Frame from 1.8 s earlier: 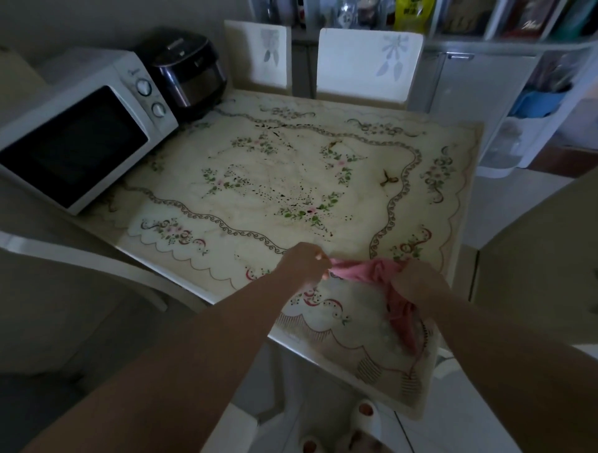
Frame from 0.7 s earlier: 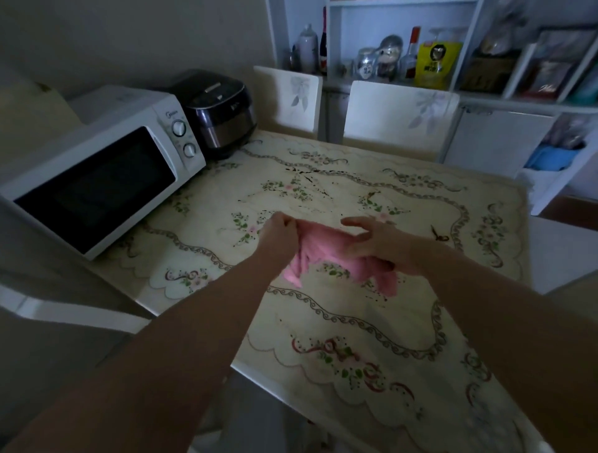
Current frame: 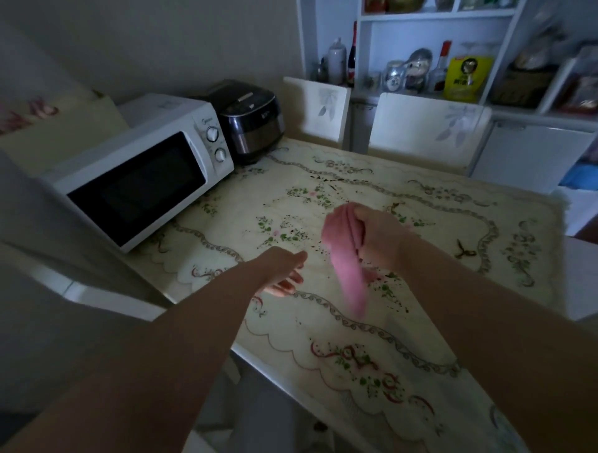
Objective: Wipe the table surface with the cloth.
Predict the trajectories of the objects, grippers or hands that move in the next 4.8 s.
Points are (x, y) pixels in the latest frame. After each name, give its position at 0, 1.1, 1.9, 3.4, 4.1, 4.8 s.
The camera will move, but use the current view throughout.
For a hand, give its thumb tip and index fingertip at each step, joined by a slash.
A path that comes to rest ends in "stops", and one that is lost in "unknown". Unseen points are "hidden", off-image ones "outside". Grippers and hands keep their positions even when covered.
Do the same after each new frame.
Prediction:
pink cloth: (346, 248) (210, 257) (201, 234) (216, 269) (244, 288) (227, 237)
left hand: (308, 252)/(305, 270) (179, 244)/(176, 241) (229, 240)/(205, 217) (232, 272)/(219, 255) (268, 294)/(246, 271) (249, 238)/(238, 221)
right hand: (341, 220)/(337, 223) (243, 254)/(232, 252) (274, 229)/(269, 230) (322, 270)/(316, 259) (321, 293)/(321, 281) (293, 236)/(292, 224)

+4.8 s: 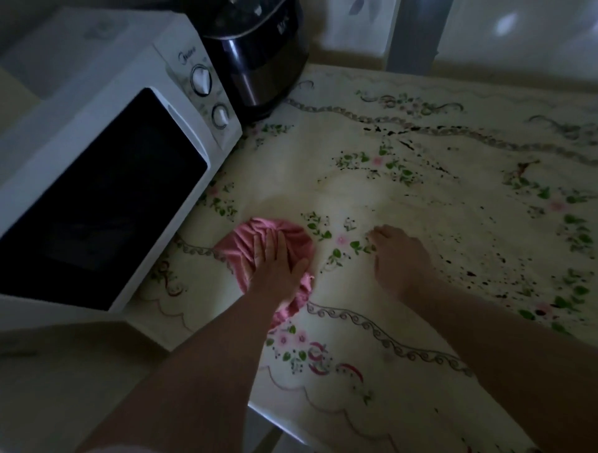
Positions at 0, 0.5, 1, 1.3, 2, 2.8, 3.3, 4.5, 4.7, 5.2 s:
pink cloth: (268, 259) (265, 201) (270, 170) (293, 160) (282, 184) (292, 164) (301, 182) (393, 298) (378, 275) (325, 232)
left hand: (302, 256)/(276, 228) (301, 200)/(276, 175) (306, 179)/(267, 141) (320, 175)/(309, 139) (316, 188)/(291, 159) (307, 167)/(301, 138) (327, 193)/(321, 162) (414, 314)/(415, 300) (385, 253)/(403, 234) (344, 242)/(323, 213)
right hand: (380, 252)/(369, 227) (373, 211)/(365, 186) (356, 197)/(350, 173) (357, 200)/(353, 173) (345, 195)/(337, 171) (340, 194)/(333, 170) (396, 197)/(394, 164) (484, 299)/(454, 258) (477, 299)/(446, 260) (404, 264)/(389, 228)

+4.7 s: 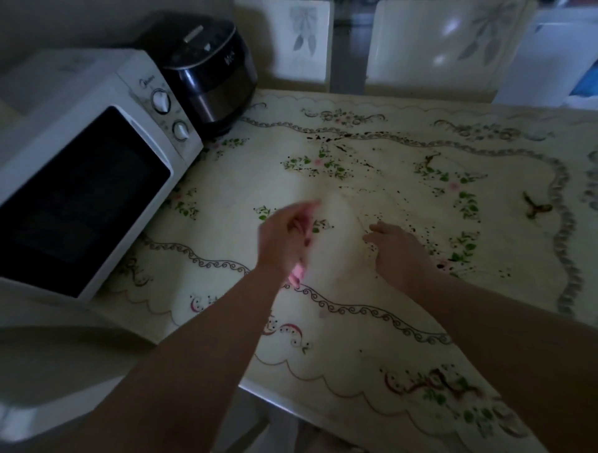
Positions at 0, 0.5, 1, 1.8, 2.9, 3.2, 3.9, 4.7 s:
pink cloth: (301, 238) (272, 220) (274, 163) (334, 146) (328, 167) (358, 191) (346, 222) (306, 153)
left hand: (305, 221)/(316, 204) (288, 227)/(271, 205) (290, 169)/(276, 151) (345, 156)/(349, 137) (336, 183)/(333, 160) (366, 212)/(369, 187) (314, 210)/(303, 188) (283, 144)/(280, 124)
right hand: (384, 254)/(362, 228) (334, 238)/(323, 211) (339, 193)/(332, 179) (385, 187)/(376, 172) (397, 204)/(390, 181) (416, 215)/(410, 186) (370, 228)/(365, 208) (296, 158)/(296, 139)

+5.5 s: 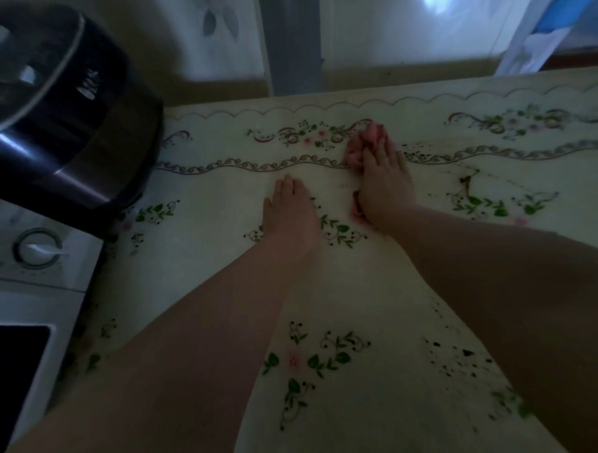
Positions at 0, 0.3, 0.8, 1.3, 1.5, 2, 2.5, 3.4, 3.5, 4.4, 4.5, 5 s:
pink cloth: (370, 166) (410, 173) (470, 193) (559, 235) (594, 260) outside outside (311, 240) (311, 234) (578, 376) outside (370, 313)
left hand: (302, 212)/(291, 172) (324, 221)/(321, 176) (362, 230)/(353, 190) (430, 254)/(420, 205) (474, 267)/(462, 211) (582, 298)/(566, 229) outside/(578, 303) (339, 246)/(343, 213) (345, 225)/(336, 197) outside outside (381, 317)/(341, 294)
right hand: (364, 176)/(372, 137) (407, 185)/(416, 145) (467, 206)/(476, 165) (566, 251)/(568, 207) outside outside outside (510, 243)/(484, 233) (541, 254)/(508, 243) outside outside outside/(567, 329)

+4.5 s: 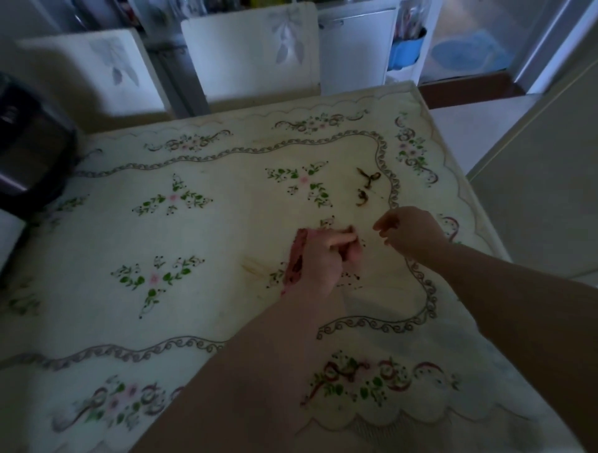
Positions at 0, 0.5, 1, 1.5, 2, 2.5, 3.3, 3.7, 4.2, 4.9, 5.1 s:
pink cloth: (316, 254) (204, 242) (227, 248) (302, 291) (165, 302) (166, 272) (293, 354) (235, 412) (353, 358) (357, 230) (364, 225)
thin curled dark food scrap: (342, 370) (342, 370) (342, 370) (342, 370) (342, 370) (342, 370) (342, 370) (342, 370) (400, 348) (387, 265) (384, 245)
left hand: (337, 245)/(353, 240) (205, 240)/(187, 234) (235, 254)/(232, 236) (309, 311)/(308, 296) (165, 320)/(173, 286) (175, 282)/(172, 254) (317, 375)/(300, 341) (257, 415)/(243, 376) (382, 396)/(354, 363) (369, 246)/(363, 217) (363, 225)/(362, 210)
right hand: (390, 229)/(373, 229) (323, 232)/(308, 230) (311, 240)/(303, 224) (342, 256)/(321, 241) (267, 275)/(249, 253) (257, 265)/(238, 246) (364, 315)/(344, 287) (401, 335)/(377, 301) (428, 323)/(407, 290) (441, 289)/(434, 269) (446, 291)/(431, 267)

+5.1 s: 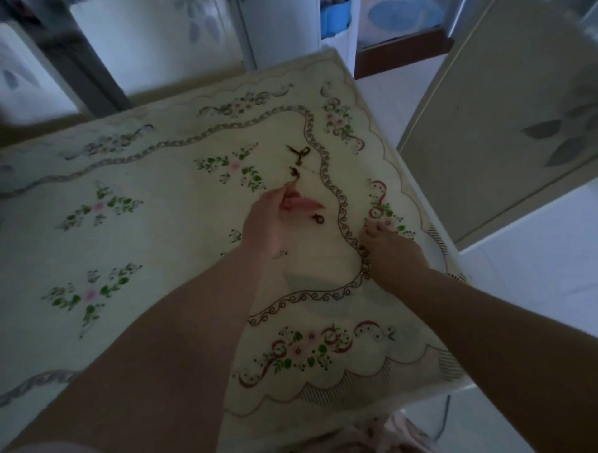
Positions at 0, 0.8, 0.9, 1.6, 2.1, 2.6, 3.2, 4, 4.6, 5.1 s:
pink cloth: (293, 203) (216, 240) (230, 232) (221, 215) (175, 162) (197, 126) (283, 139) (343, 241) (278, 227) (197, 186)
dark forked food scrap: (298, 154) (298, 154) (298, 154) (298, 154) (298, 154) (298, 154) (304, 157) (328, 207) (349, 252) (349, 252)
left hand: (290, 202)/(291, 187) (234, 248)/(225, 231) (249, 239)/(239, 220) (242, 218)/(213, 204) (191, 164)/(171, 152) (211, 126)/(202, 112) (291, 149)/(302, 131) (350, 255)/(371, 244) (298, 239)/(288, 215) (219, 187)/(198, 173)
right hand: (376, 252)/(363, 232) (331, 212)/(323, 195) (339, 212)/(332, 196) (329, 185)/(318, 167) (283, 133)/(282, 118) (296, 123)/(297, 123) (329, 138)/(321, 120) (379, 207)/(366, 185) (349, 211)/(335, 190) (302, 177)/(304, 160)

